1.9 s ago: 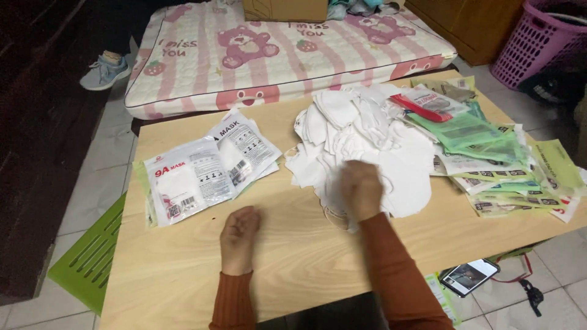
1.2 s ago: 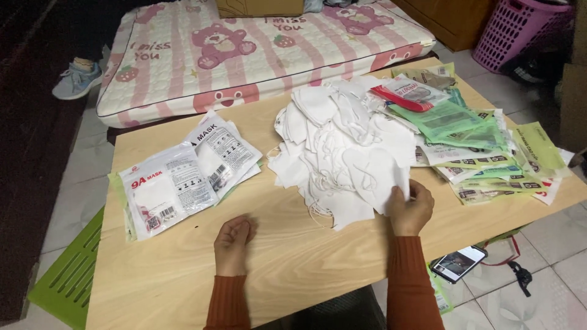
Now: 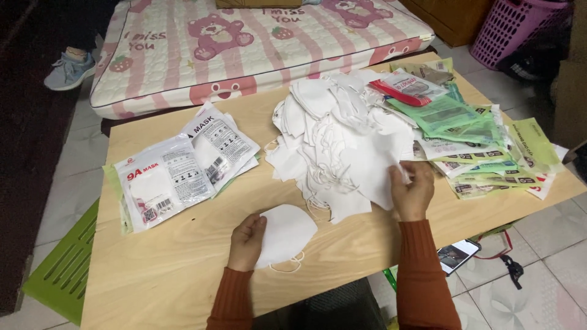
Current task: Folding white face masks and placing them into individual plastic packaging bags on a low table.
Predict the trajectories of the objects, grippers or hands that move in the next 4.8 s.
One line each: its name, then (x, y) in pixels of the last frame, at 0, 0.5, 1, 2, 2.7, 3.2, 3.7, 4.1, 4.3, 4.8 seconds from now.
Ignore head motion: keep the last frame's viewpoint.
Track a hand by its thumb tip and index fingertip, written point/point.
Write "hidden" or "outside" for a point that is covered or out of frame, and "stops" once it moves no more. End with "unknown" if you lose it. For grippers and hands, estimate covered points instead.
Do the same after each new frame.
stack of white folded masks: (285, 235) (261, 225) (266, 235) (278, 249) (278, 237) (282, 243) (279, 238) (282, 237) (278, 236) (277, 238)
white folded face mask: (377, 168) (308, 219) (285, 239) (278, 249) (278, 236) hidden hidden hidden hidden hidden
white folded face mask: hidden (372, 163) (372, 163) (372, 163) (379, 160) (284, 239) (279, 238) hidden hidden hidden
white folded face mask: hidden hidden hidden hidden hidden hidden (361, 162) (388, 155) (340, 188) (275, 238)
left hand: (263, 222)/(266, 217) (241, 217)/(245, 215) (249, 220)/(257, 217) (260, 225)/(265, 222) (252, 222)/(256, 216) (257, 225)/(263, 213) (255, 225)/(254, 215) (259, 229)/(258, 213) (252, 221)/(256, 217) (256, 225)/(253, 213)
right hand: (394, 169)/(401, 168) (326, 202)/(321, 192) (290, 218)/(283, 207) (280, 219)/(279, 212) (402, 157)/(408, 153) (292, 215)/(290, 204) (370, 164)/(388, 155) (408, 159)/(413, 154) (371, 175)/(373, 163) (328, 187)/(325, 180)

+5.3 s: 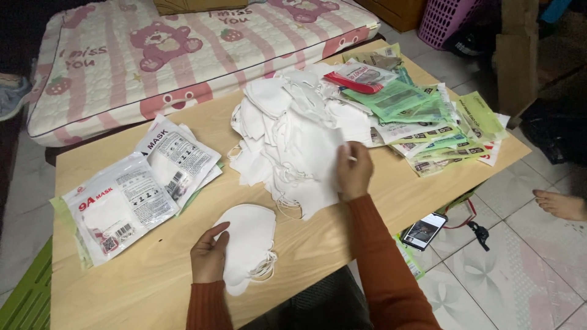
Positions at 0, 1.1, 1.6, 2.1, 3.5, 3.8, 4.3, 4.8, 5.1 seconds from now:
white folded face mask: (317, 151) (251, 247) hidden hidden hidden hidden hidden hidden hidden
white folded face mask: hidden (314, 158) (278, 229) (255, 249) hidden hidden hidden hidden hidden
white folded face mask: hidden hidden (316, 161) (311, 158) (255, 249) hidden hidden hidden hidden
white face mask with cream loops: hidden hidden hidden hidden hidden hidden hidden (309, 185) (294, 187)
white folded face mask: hidden hidden hidden hidden (313, 151) (317, 154) (316, 155) (290, 147) (290, 147)
left hand: (226, 236)/(227, 225) (227, 237)/(217, 218) (215, 230)/(229, 228) (233, 234)/(225, 220) (230, 231)/(230, 227) (225, 232)/(219, 221) (227, 233)/(228, 218) (230, 235)/(229, 226) (228, 234)/(227, 225)
right hand: (343, 148)/(346, 145) (328, 156)/(336, 151) (289, 204)/(285, 196) (324, 153)/(335, 144) (297, 174)/(295, 165) (315, 166)/(331, 142) (326, 159)/(329, 146) (324, 167)/(318, 158) (304, 202)/(301, 196)

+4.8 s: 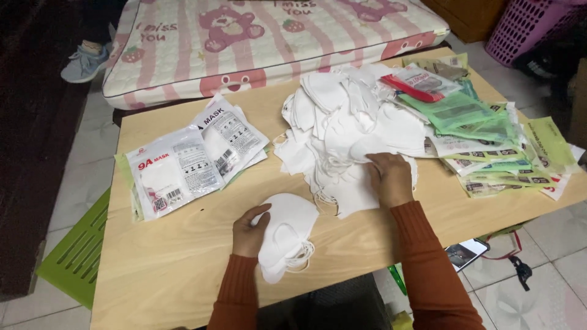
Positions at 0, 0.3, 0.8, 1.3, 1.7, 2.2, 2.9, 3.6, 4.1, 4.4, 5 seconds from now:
stack of white folded masks: (286, 233) (286, 231) (282, 229) (280, 229) (283, 228) (283, 227) (278, 237) (284, 232) (283, 232) (281, 230) (271, 227)
white face mask with cream loops: (365, 179) (350, 178) (330, 197) (376, 192) (387, 195) stops
white folded face mask: (347, 136) (347, 136) (347, 136) (347, 136) (343, 141) (340, 140) (304, 232) (283, 230) (283, 230) (282, 229) (271, 225)
white folded face mask: hidden hidden hidden hidden hidden hidden (345, 159) (337, 159) (325, 167) (324, 167) (292, 202)
left hand: (267, 215)/(268, 206) (265, 213)/(266, 204) (261, 212)/(262, 203) (260, 213)/(260, 203) (259, 212)/(259, 202) (259, 210)/(260, 201) (262, 206)/(269, 203) (268, 213)/(266, 200) (266, 214)/(265, 205) (264, 214)/(263, 205) (256, 209)/(255, 203)
right hand: (370, 165)/(366, 156) (344, 197)/(342, 191) (343, 186)/(347, 172) (397, 174)/(399, 160) (356, 156)/(375, 138) (358, 152)/(366, 143) (300, 214)/(298, 202) (347, 180)/(347, 163) (347, 180)/(345, 173) (338, 179)/(351, 159) (296, 203)/(293, 193)

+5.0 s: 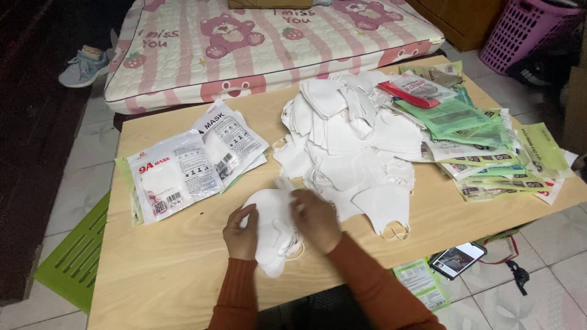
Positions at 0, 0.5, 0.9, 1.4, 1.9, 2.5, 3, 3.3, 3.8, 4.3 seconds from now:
white folded face mask: (292, 204) (276, 232) (277, 232) (280, 226) (276, 221) (277, 222) (278, 224) (282, 205) (280, 227) (286, 228)
left hand: (255, 211)/(254, 206) (257, 208)/(260, 212) (258, 209)/(258, 214) (254, 211)/(258, 206) (244, 204)/(252, 205) (246, 204)/(255, 204) (246, 204)/(253, 210) (243, 205)/(251, 209) (249, 206)/(257, 212) (248, 203)/(255, 209)
right hand: (295, 206)/(292, 195) (273, 212)/(268, 194) (271, 212)/(268, 195) (279, 200)/(281, 193) (277, 204)/(276, 187) (277, 205)/(274, 189) (274, 213)/(272, 198) (290, 190)/(292, 181) (276, 218)/(269, 199) (289, 210)/(285, 198)

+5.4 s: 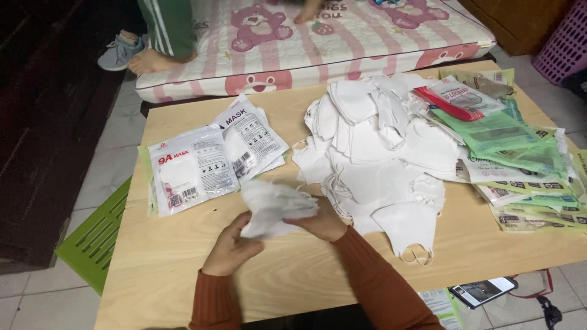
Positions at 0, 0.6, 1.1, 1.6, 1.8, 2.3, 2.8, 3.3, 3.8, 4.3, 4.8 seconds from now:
stack of white folded masks: (275, 207) (275, 226) (273, 236) (268, 224) (250, 214) stops
left hand: (260, 247)/(253, 217) (275, 239)/(267, 215) (268, 225)/(265, 218) (258, 214)/(247, 200) (251, 209)/(239, 198) (243, 212)/(247, 204) stops
right hand: (287, 223)/(288, 203) (283, 237)/(276, 208) (287, 229)/(281, 208) (283, 236)/(280, 210) (285, 230)/(279, 204) (286, 214)/(282, 189) (289, 211)/(285, 182) (288, 210)/(279, 200) (286, 212)/(279, 201) (280, 216)/(278, 195) (285, 212)/(277, 201)

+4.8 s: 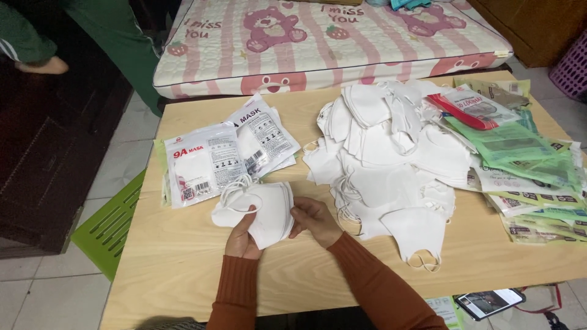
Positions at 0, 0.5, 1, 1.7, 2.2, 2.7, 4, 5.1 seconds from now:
stack of white folded masks: (260, 211) (259, 210) (259, 211) (259, 210) (259, 210) (259, 210) (260, 211) (274, 216)
left hand: (250, 207)/(258, 200) (249, 206)/(258, 200) (250, 208)/(258, 200) (249, 207)/(257, 200) (250, 206)/(259, 200) (252, 207)/(259, 201) (252, 205)/(260, 200) (271, 212)/(267, 206)
right hand: (294, 211)/(286, 200) (292, 217)/(288, 200) (293, 215)/(289, 198) (290, 214)/(290, 185) (290, 217)/(288, 196) (295, 211)/(290, 198) (290, 221)/(289, 196) (337, 195)/(325, 178)

